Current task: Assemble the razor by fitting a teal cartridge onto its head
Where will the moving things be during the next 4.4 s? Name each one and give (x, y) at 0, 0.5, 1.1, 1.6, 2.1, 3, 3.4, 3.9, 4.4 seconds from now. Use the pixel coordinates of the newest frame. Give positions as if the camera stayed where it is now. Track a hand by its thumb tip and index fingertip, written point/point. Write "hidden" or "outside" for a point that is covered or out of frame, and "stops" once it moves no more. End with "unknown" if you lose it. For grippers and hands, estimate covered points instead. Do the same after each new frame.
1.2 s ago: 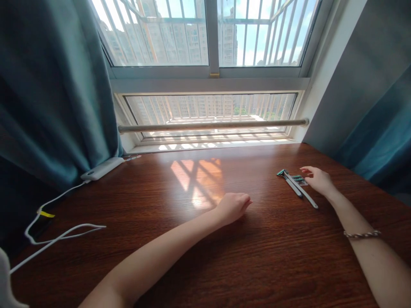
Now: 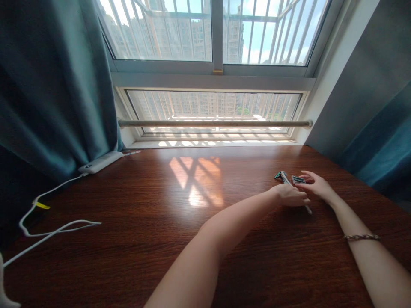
grey and black razor handle: (287, 184) (244, 178) (206, 183) (206, 183) (208, 185) stops
teal razor cartridge: (277, 175) (239, 166) (205, 172) (205, 172) (207, 175) stops
white toothbrush: (297, 193) (249, 180) (208, 190) (208, 190) (208, 191) (210, 191) (210, 190) (209, 189) (212, 185)
clear case of spare cartridges: (299, 181) (284, 177) (224, 184) (220, 183) stops
left hand: (303, 201)/(303, 203) (249, 195)/(251, 194) (207, 201)/(211, 199) (208, 201)/(211, 200) (210, 202)/(212, 201) (209, 200)/(214, 196) stops
right hand: (297, 185)/(301, 172) (283, 183)/(287, 169) (224, 191)/(226, 175) (211, 215)/(206, 206) (211, 215)/(209, 214) (213, 213)/(213, 214) (213, 211)/(210, 214) (213, 208)/(211, 210) (215, 207)/(214, 208)

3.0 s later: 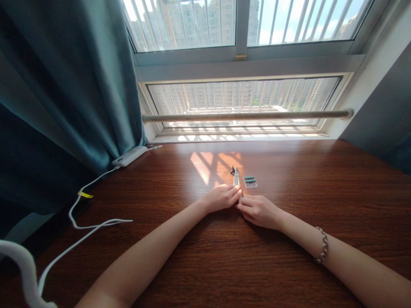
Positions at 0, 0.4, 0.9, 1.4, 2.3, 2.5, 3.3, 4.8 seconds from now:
grey and black razor handle: (234, 181) (235, 181) (234, 181) (234, 181) (236, 179) (243, 184) (242, 207) (234, 199)
teal razor cartridge: (232, 170) (233, 170) (232, 169) (233, 169) (239, 167) (250, 169) (252, 179) (250, 187)
white toothbrush: (238, 188) (239, 188) (239, 187) (242, 183) (247, 184) stops
left hand: (236, 197)/(240, 193) (236, 198)/(239, 194) (235, 197)/(238, 193) (234, 197)/(238, 192) (235, 196)/(240, 193) (238, 204)/(242, 200) (247, 194)/(253, 192) (239, 188)/(239, 204)
right hand: (242, 211)/(242, 213) (242, 210)/(239, 212) (243, 207)/(240, 208) (244, 206)/(242, 207) (249, 194)/(248, 195) (252, 182)/(251, 187) (245, 199)/(237, 198) (252, 196)/(246, 181)

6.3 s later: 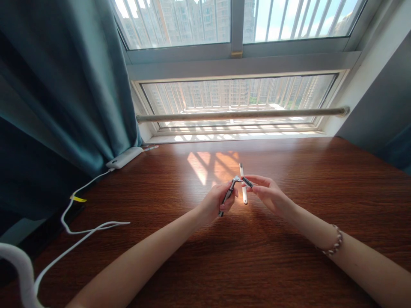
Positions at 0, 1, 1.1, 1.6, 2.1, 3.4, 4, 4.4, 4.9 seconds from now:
grey and black razor handle: (227, 196) (224, 195) (224, 195) (223, 196) (224, 195) (222, 194) (222, 194) (221, 192) (221, 183)
teal razor cartridge: (247, 182) (246, 183) (246, 183) (241, 193) (241, 195) (239, 200) (236, 204) stops
left hand: (231, 182)/(237, 196) (227, 177)/(229, 196) (227, 177)/(228, 195) (238, 188)/(234, 194) (240, 192)/(238, 195) (231, 181)/(234, 191) (237, 189)/(232, 193) (235, 187)/(234, 194) (231, 184)/(227, 191)
right hand: (252, 188)/(244, 178) (251, 189)/(244, 179) (250, 190)/(243, 179) (243, 203)/(238, 185) (243, 206)/(237, 186) (239, 208)/(239, 196) (237, 211)/(237, 199) (240, 198)/(240, 190) (247, 195)/(246, 198)

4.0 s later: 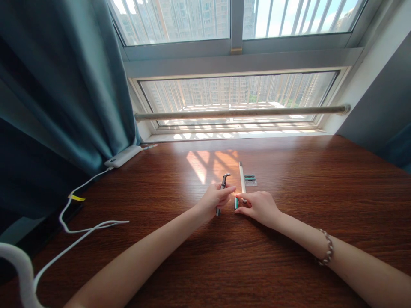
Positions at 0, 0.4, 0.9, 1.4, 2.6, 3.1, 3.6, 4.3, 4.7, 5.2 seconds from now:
grey and black razor handle: (221, 193) (220, 191) (220, 182) (219, 181) (216, 197) (219, 205) (216, 205) (217, 202) (219, 207) (219, 209)
white toothbrush: (243, 181) (243, 181) (244, 181) (262, 172) (252, 196) (249, 193) (246, 200) (250, 191) (248, 196) (247, 195)
left hand: (236, 188)/(231, 192) (235, 186)/(233, 193) (230, 183)/(226, 190) (226, 176)/(229, 188) (220, 199)/(226, 199) (221, 209)/(228, 206) (222, 205)/(225, 202) (222, 204)/(226, 201) (224, 198)/(228, 204) (223, 197)/(227, 206)
right hand: (237, 210)/(236, 198) (240, 197)/(239, 189) (246, 194)/(246, 197) (255, 183)/(254, 182) (265, 205)/(256, 198) (265, 205)/(256, 198) (263, 206)/(256, 199) (264, 203)/(258, 197) (262, 204)/(259, 201) (261, 204)/(259, 201)

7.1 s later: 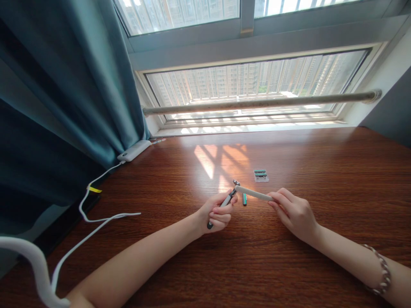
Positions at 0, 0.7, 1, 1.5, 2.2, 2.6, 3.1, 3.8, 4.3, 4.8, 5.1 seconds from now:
teal razor cartridge: (244, 199) (244, 199) (244, 199) (244, 199) (244, 199) (244, 199) (244, 199) (244, 199) (244, 199) (244, 199) (241, 207)
white toothbrush: (259, 195) (260, 199) (258, 200) (258, 197) (263, 193) (265, 184) (264, 185) (268, 201) (211, 195) (218, 210) (224, 217)
left hand: (231, 193)/(232, 201) (233, 197)/(229, 209) (231, 192)/(233, 204) (231, 190)/(233, 201) (235, 197)/(235, 201) (228, 187)/(228, 196) (227, 188)/(219, 198) (228, 191)/(222, 197) (217, 184)/(218, 199) (236, 198)/(229, 205) (242, 205)/(237, 212)
right hand: (273, 204)/(267, 199) (275, 205)/(267, 197) (275, 206)/(266, 198) (273, 205)/(265, 196) (274, 205)/(265, 198) (275, 197)/(267, 196) (275, 198)/(267, 196) (269, 198)/(262, 205) (240, 213)/(236, 210) (245, 208)/(245, 184) (244, 220)/(247, 189)

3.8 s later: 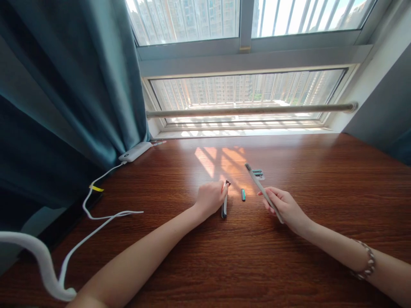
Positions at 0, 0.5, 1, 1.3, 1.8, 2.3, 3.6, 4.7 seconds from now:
teal razor cartridge: (243, 195) (243, 195) (244, 194) (242, 198) (242, 202) (256, 181) stops
white toothbrush: (265, 194) (216, 188) (221, 202) (227, 207) (228, 208) (240, 194) (234, 191) (239, 196)
left hand: (229, 187)/(223, 193) (221, 178)/(222, 192) (237, 191)/(231, 198) (243, 196)/(238, 203) (244, 197)/(238, 206) (242, 196)/(243, 205) (239, 194)/(239, 203) (243, 199)/(242, 209)
right hand: (265, 191)/(259, 198) (241, 204)/(237, 202) (244, 202)/(244, 180) (245, 209)/(247, 182) (245, 212)/(242, 195) (260, 186)/(252, 179) (258, 187)/(251, 180) (255, 187)/(252, 178)

